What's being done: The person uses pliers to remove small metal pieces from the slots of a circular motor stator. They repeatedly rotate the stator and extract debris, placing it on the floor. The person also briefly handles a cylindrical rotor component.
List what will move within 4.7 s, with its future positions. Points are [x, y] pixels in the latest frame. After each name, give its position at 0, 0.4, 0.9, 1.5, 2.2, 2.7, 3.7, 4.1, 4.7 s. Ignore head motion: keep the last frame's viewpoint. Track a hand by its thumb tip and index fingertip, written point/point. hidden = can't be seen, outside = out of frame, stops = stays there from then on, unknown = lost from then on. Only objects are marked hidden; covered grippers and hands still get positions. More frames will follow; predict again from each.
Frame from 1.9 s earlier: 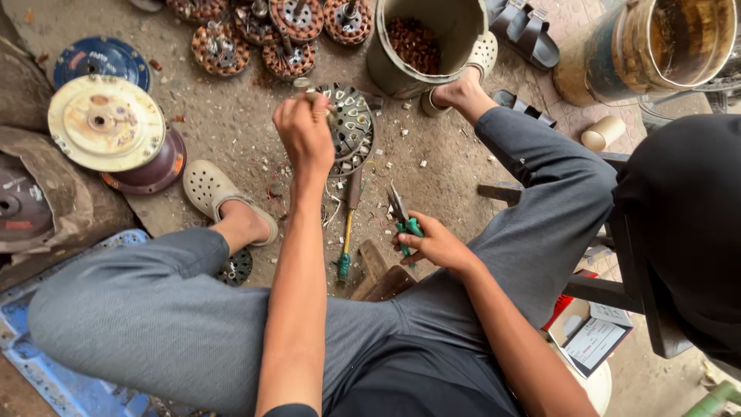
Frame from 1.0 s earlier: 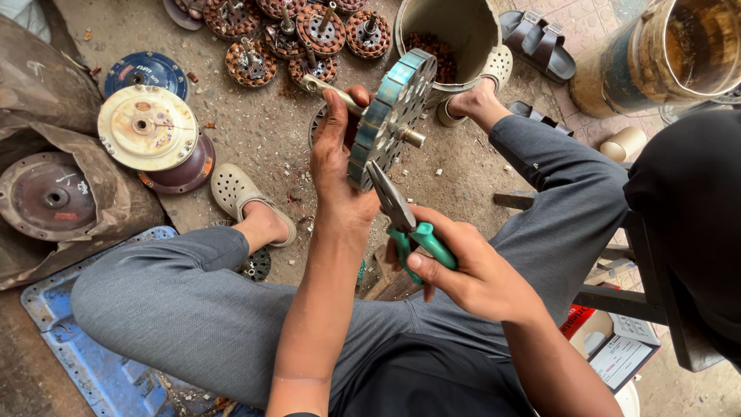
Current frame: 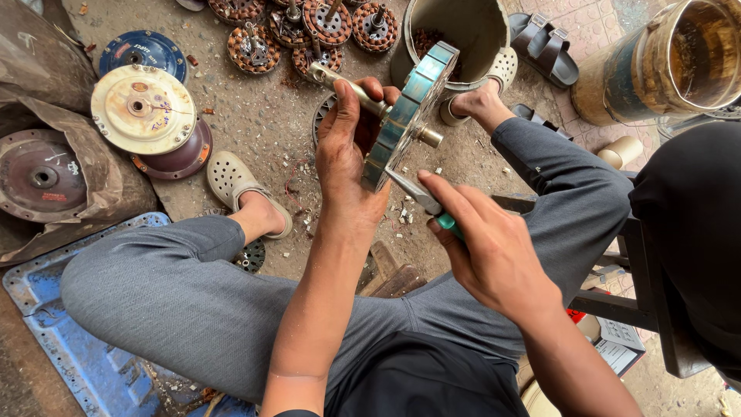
slotted metal stator with shaft: [409, 117] [406, 121] [413, 124] [406, 125] [420, 132] [418, 132] [417, 129] [420, 132] [413, 129]
green-handled needle-nose pliers: [438, 211] [447, 214] [465, 207] [452, 216] [457, 214] [458, 214] [464, 215] [464, 216] [509, 217]
left hand: [335, 89]/[373, 90] [331, 89]/[370, 91] [328, 94]/[368, 97] [320, 93]/[363, 97] [333, 96]/[377, 102] [330, 97]/[372, 100] [327, 100]/[368, 98] [332, 101]/[375, 101] [337, 104]/[377, 111]
right hand: [434, 229]/[428, 170] [464, 232]/[439, 173] [475, 222]/[457, 171] [458, 227]/[439, 182] [464, 226]/[438, 176] [462, 221]/[441, 174] [460, 222]/[447, 172] [466, 220]/[447, 172] [529, 235]/[498, 190]

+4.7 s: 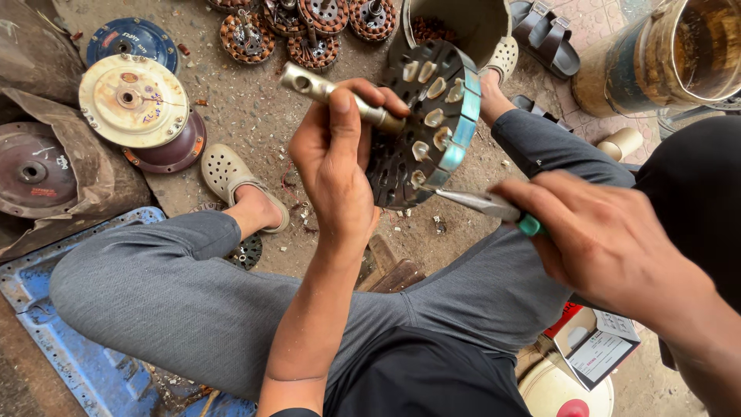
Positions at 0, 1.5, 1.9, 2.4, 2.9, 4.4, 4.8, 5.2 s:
slotted metal stator with shaft: [419, 124] [363, 113] [355, 112] [355, 123] [357, 126] [351, 130] [350, 137] [351, 129]
green-handled needle-nose pliers: [515, 215] [421, 150] [416, 126] [411, 173] [407, 204] [409, 139] stops
left hand: [339, 95]/[381, 104] [366, 118]/[361, 92] [354, 120]/[348, 105] [362, 117]/[355, 103] [362, 119]/[349, 107] [361, 110]/[344, 93] [367, 112]/[344, 87] [361, 107]/[344, 82]
right hand: [536, 234]/[505, 188] [445, 168]/[422, 132] [437, 149]/[394, 115] [439, 163]/[405, 142] [409, 221]/[410, 225] [401, 158]/[390, 119] [416, 161]/[390, 123] [405, 170]/[390, 125]

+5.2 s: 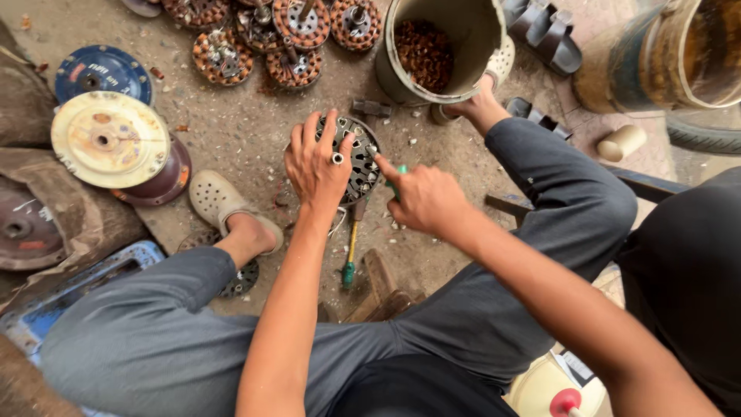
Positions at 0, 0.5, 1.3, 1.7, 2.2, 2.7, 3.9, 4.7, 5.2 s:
green-handled needle-nose pliers: [398, 174] [397, 165] [389, 195] [382, 198] [458, 177] [386, 209] [459, 178] [448, 162] [429, 207]
left hand: [350, 137]/[332, 112] [355, 138]/[335, 114] [350, 138]/[331, 113] [350, 137]/[332, 112] [354, 138]/[335, 115] [353, 137]/[332, 112] [352, 138]/[334, 114] [351, 139]/[333, 114] [349, 117]/[343, 91]
right hand: [398, 203]/[382, 155] [414, 178]/[378, 147] [381, 210]/[393, 163] [379, 213]/[378, 168] [457, 190]/[462, 155] [406, 236]/[364, 207] [480, 220]/[433, 178] [435, 174]/[439, 172] [423, 226]/[424, 222]

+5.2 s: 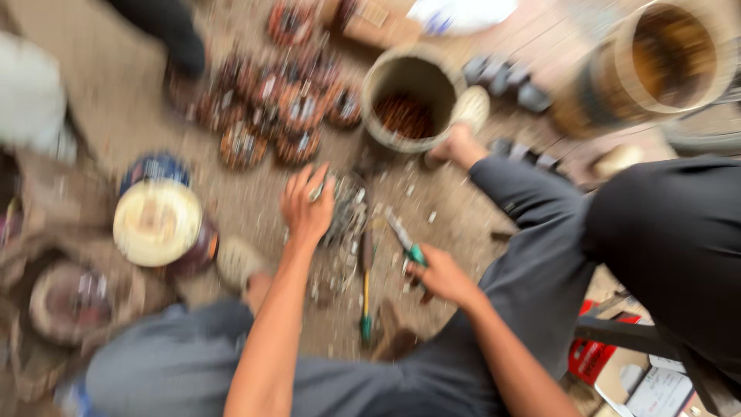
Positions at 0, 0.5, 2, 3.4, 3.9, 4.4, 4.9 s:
slotted metal stator with shaft: [336, 208] [337, 240] [343, 239] stops
green-handled needle-nose pliers: [411, 249] [421, 281] [387, 266] [405, 290] [415, 264] [401, 257] [397, 253]
left hand: [332, 182]/[325, 165] [344, 220]/[338, 194] [349, 219]/[348, 198] [343, 216]/[339, 198] [355, 232]/[337, 201] [352, 236]/[337, 197] [349, 236]/[334, 199]
right hand: [409, 266]/[410, 263] [415, 295]/[415, 294] [389, 265]/[384, 273] [413, 330]/[394, 284] [412, 288]/[407, 268] [424, 281]/[394, 242] [411, 273]/[377, 242]

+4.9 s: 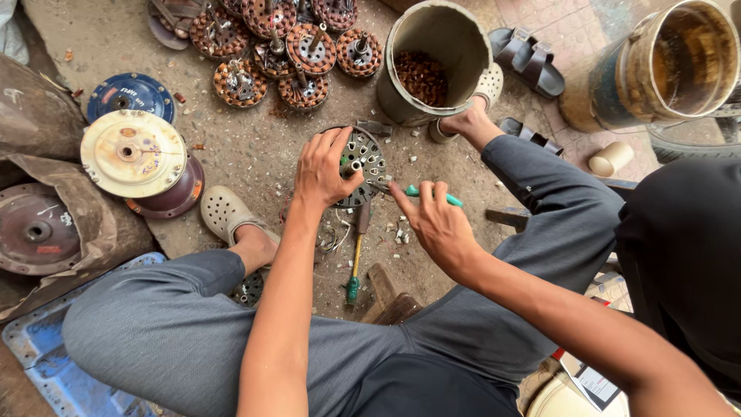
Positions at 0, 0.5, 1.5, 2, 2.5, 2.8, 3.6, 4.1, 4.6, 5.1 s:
slotted metal stator with shaft: [351, 168] [357, 173] [360, 161] [356, 159] [355, 161] [355, 161] [360, 155] [362, 154] [360, 154] [365, 159]
green-handled needle-nose pliers: [413, 192] [402, 188] [434, 198] [434, 207] [430, 185] [428, 182] [430, 194] [435, 180] [424, 182] [473, 194]
left hand: [361, 171]/[346, 128] [367, 171]/[356, 131] [367, 161]/[358, 123] [362, 161]/[354, 124] [361, 161]/[352, 123] [363, 160]/[352, 123] [384, 151]/[359, 117] stops
right hand: [426, 214]/[393, 179] [414, 210]/[399, 182] [445, 215]/[417, 195] [448, 227]/[436, 192] [451, 203]/[423, 168] [444, 194]/[415, 167] [444, 217]/[442, 175] [451, 191]/[445, 157] [444, 186]/[453, 182] [464, 207]/[462, 205]

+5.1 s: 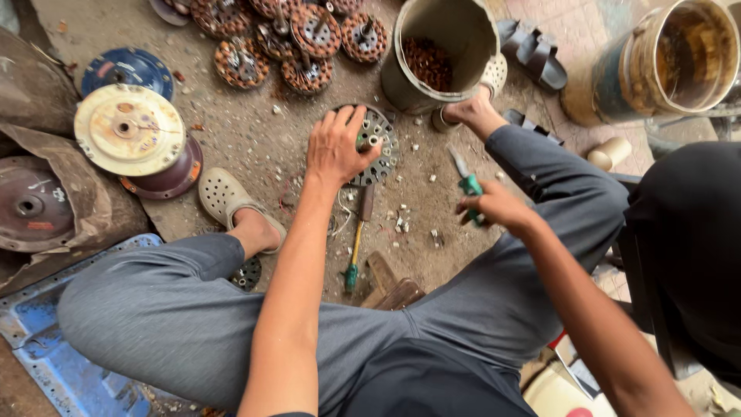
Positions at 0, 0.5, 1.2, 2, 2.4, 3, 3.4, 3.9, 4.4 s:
slotted metal stator with shaft: [362, 146] [364, 141] [355, 142] [353, 132] [353, 133] [347, 134] [346, 134] [350, 137] [353, 136]
green-handled needle-nose pliers: [470, 184] [451, 170] [426, 209] [401, 189] [406, 170] [406, 163] hidden hidden hidden
left hand: [379, 140]/[358, 105] [386, 139]/[360, 104] [368, 130]/[360, 126] [358, 124]/[350, 115] [358, 124]/[352, 115] [356, 123]/[351, 116] [355, 123]/[347, 115] [360, 120]/[352, 114] [359, 118]/[351, 92]
right hand: [460, 197]/[459, 195] [429, 185]/[431, 166] [421, 224]/[415, 214] [412, 216]/[399, 202] [424, 179]/[425, 190] [418, 174]/[430, 182] [401, 160]/[410, 161] [391, 183]/[389, 152] [393, 197]/[374, 150]

